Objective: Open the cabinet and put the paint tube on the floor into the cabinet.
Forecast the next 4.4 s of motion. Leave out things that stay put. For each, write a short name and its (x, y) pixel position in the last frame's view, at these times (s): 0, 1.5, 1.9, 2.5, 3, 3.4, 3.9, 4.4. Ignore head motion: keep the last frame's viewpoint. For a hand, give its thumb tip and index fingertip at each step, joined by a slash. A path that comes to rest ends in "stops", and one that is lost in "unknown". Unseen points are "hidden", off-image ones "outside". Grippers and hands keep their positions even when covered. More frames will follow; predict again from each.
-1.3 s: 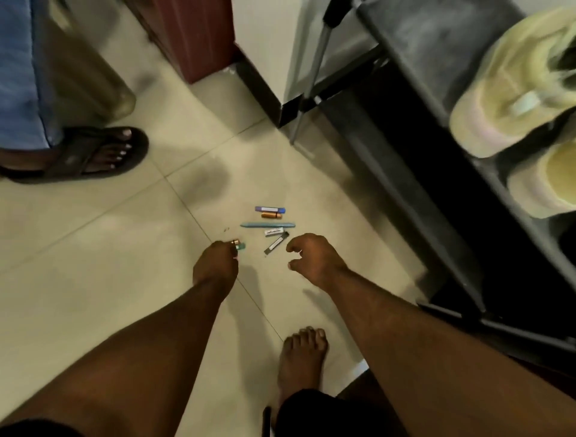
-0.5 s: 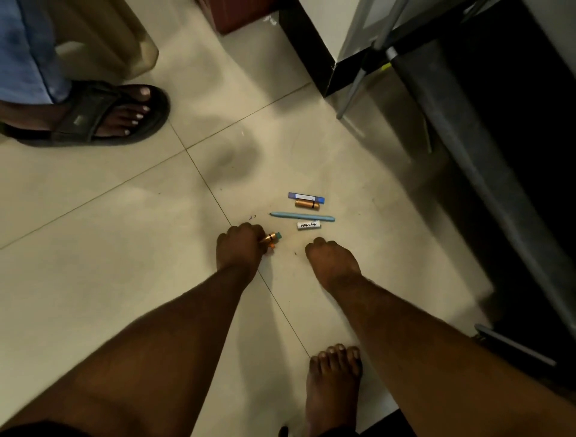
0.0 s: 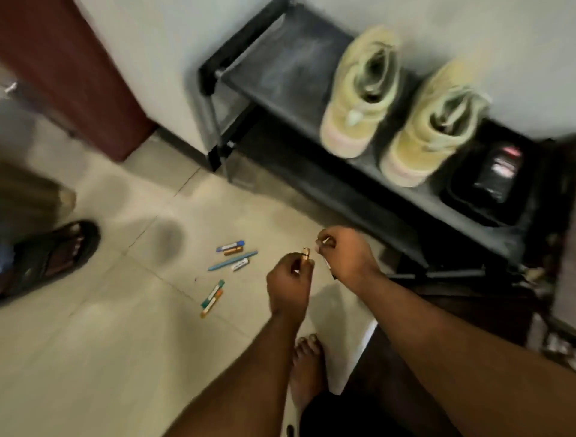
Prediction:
grey pencil-lead tube: (329, 261) outside outside outside outside outside hidden hidden
left hand: (308, 261)/(308, 260) outside unknown
right hand: (317, 245)/(315, 243) outside unknown

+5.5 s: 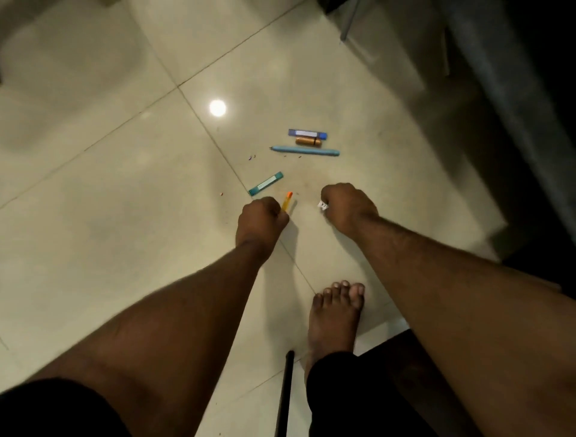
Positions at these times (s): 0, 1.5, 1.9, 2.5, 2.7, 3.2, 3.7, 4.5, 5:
orange pencil-lead tube: (286, 202) outside hidden hidden hidden hidden hidden hidden hidden
white eraser: (322, 206) outside outside outside stops
green pencil-lead tube: (265, 184) (265, 184) (265, 184) (265, 184) (265, 184) (265, 184) (265, 184) (284, 181) outside
light blue pen: (305, 150) (305, 150) (305, 150) (305, 150) (305, 150) (305, 150) (305, 150) (316, 171) outside
left hand: (285, 209)/(281, 210) outside unknown
right hand: (328, 205)/(326, 201) outside unknown

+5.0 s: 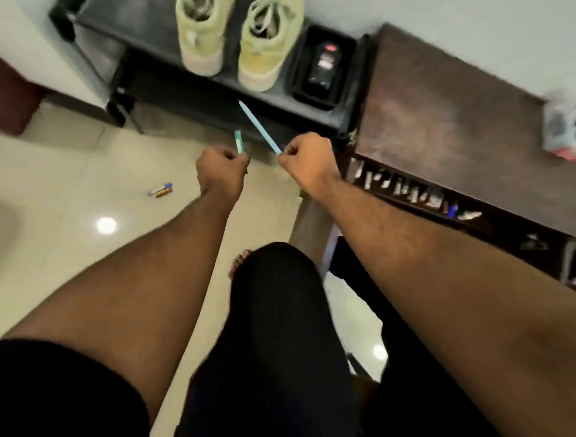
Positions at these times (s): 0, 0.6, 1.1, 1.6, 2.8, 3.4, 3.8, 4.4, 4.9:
green pencil-lead tube: (239, 142) (404, 210) (355, 177) (350, 172) hidden hidden hidden hidden hidden
light blue pen: (260, 128) (410, 224) (384, 189) (377, 184) hidden hidden hidden hidden hidden
blue pencil-lead tube: (159, 189) (159, 189) (159, 189) (159, 189) (159, 189) (159, 189) (148, 189) (189, 182) (336, 148)
copper battery: (163, 193) (163, 193) (163, 193) (163, 193) (163, 193) (163, 193) (161, 193) (208, 185) (352, 206)
left hand: (245, 160)/(247, 167) (406, 220)/(396, 221) (355, 187)/(347, 184) (350, 180)/(343, 179) (115, 206)/(121, 199) (142, 194)/(146, 185) (138, 199)/(139, 200) (193, 198)/(192, 201) (337, 181)/(317, 174)
right hand: (280, 157)/(284, 163) (404, 245)/(410, 257) (384, 201)/(380, 203) (375, 194)/(373, 192) (181, 176)/(176, 166) (177, 197)/(170, 188) (170, 195)/(165, 189) (214, 190)/(219, 189) (342, 218)/(350, 229)

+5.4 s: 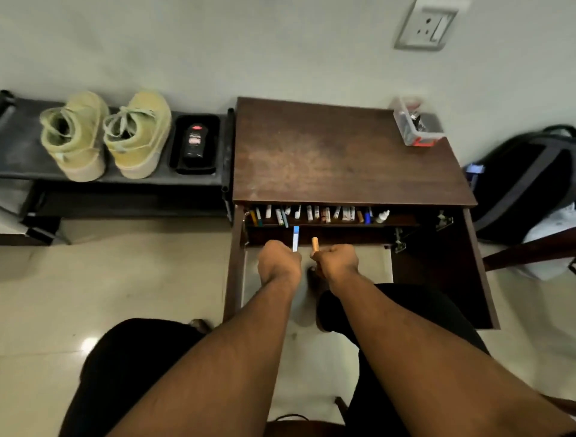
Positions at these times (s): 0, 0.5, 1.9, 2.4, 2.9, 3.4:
blue pencil-lead tube: (295, 238) (293, 220) (299, 219) (299, 219) (299, 219) hidden
copper battery: (315, 244) (304, 220) (308, 220) (308, 220) (308, 220) hidden
left wooden cabinet door: (236, 261) (236, 261) (246, 286) (262, 276) (286, 251) (291, 225)
right wooden cabinet door: (445, 266) (445, 266) (445, 266) (447, 268) (407, 247) (397, 227)
left hand: (295, 251)/(292, 251) (291, 227)/(290, 228) (275, 290)/(260, 273) (273, 285)/(274, 274) (324, 256)/(313, 242) (320, 214)/(320, 209)
right hand: (311, 252)/(314, 255) (299, 232)/(302, 228) (420, 278)/(421, 250) (464, 318)/(471, 308) (404, 274)/(398, 251) (383, 231)/(376, 206)

